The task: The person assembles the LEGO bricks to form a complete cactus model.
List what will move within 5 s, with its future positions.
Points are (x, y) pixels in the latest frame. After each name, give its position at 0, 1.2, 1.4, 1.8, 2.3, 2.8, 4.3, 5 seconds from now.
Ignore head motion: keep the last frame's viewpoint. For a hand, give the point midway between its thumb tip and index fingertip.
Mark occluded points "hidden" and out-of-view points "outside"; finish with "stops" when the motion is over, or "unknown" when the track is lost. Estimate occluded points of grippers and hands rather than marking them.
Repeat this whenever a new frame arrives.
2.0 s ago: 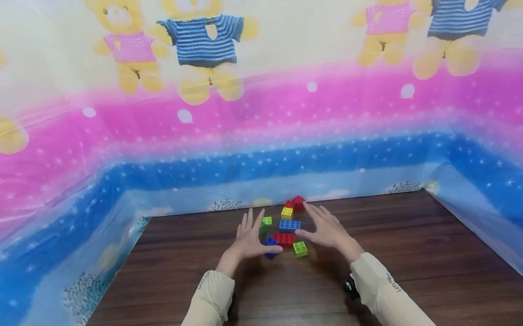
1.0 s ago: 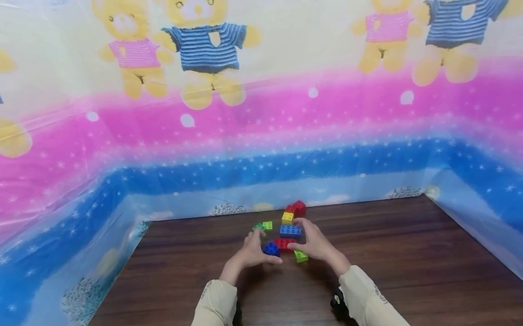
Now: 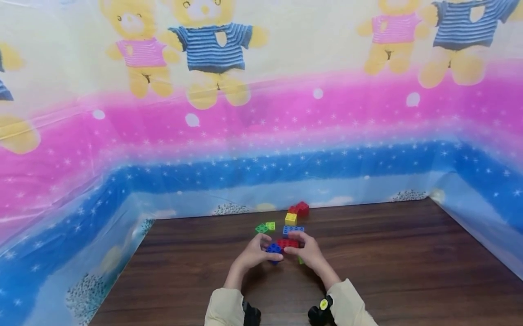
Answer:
long red brick: (288, 244) (289, 244) (291, 243) (292, 241) (295, 236) (292, 235) (282, 245) (282, 245)
right hand: (280, 236) (279, 239) (280, 239) (282, 234) (285, 230) (280, 230) (268, 239) (268, 239)

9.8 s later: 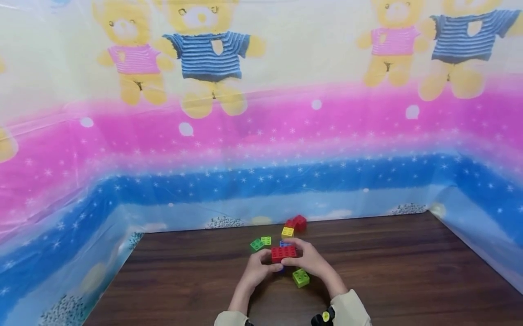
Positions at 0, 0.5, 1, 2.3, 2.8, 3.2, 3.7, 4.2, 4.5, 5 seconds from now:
lime green square brick: (301, 278) (300, 277) (301, 278) (290, 238) (279, 244) (279, 248) stops
right hand: (277, 244) (292, 265) (293, 274) (281, 232) (271, 239) (271, 241) (271, 244) stops

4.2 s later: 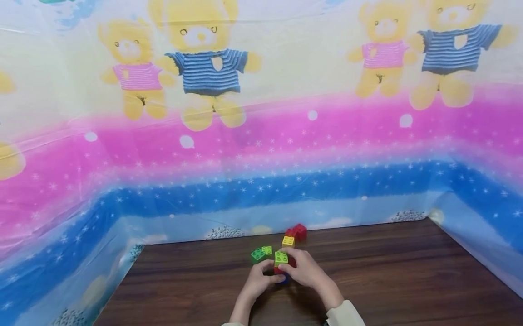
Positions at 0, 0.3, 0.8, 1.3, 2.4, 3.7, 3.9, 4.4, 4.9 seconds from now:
long red brick: (281, 270) (281, 270) (281, 270) (287, 264) stops

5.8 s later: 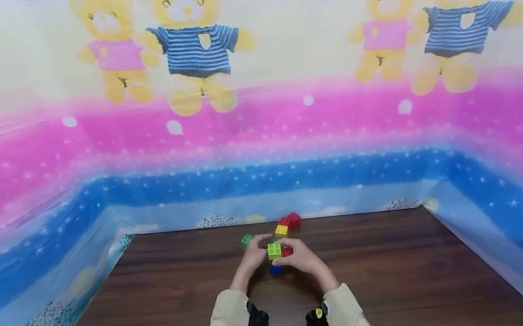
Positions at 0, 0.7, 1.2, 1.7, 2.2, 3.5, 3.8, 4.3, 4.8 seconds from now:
long light blue brick: (278, 241) (276, 241) (276, 241) (272, 241) (270, 237) (264, 242) (264, 243) (267, 244) (267, 246)
left hand: (267, 239) (270, 241) (267, 240) (262, 236) (257, 230) (264, 236) (264, 236) (268, 239) (268, 242)

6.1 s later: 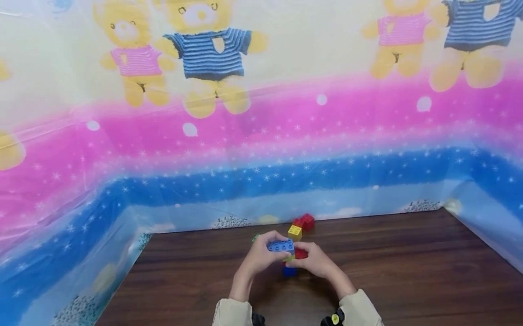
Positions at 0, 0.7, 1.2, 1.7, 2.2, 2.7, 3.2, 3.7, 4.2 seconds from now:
left hand: (284, 242) (285, 242) (285, 241) (284, 241) (270, 234) (242, 223) (251, 230) (256, 233) (257, 235)

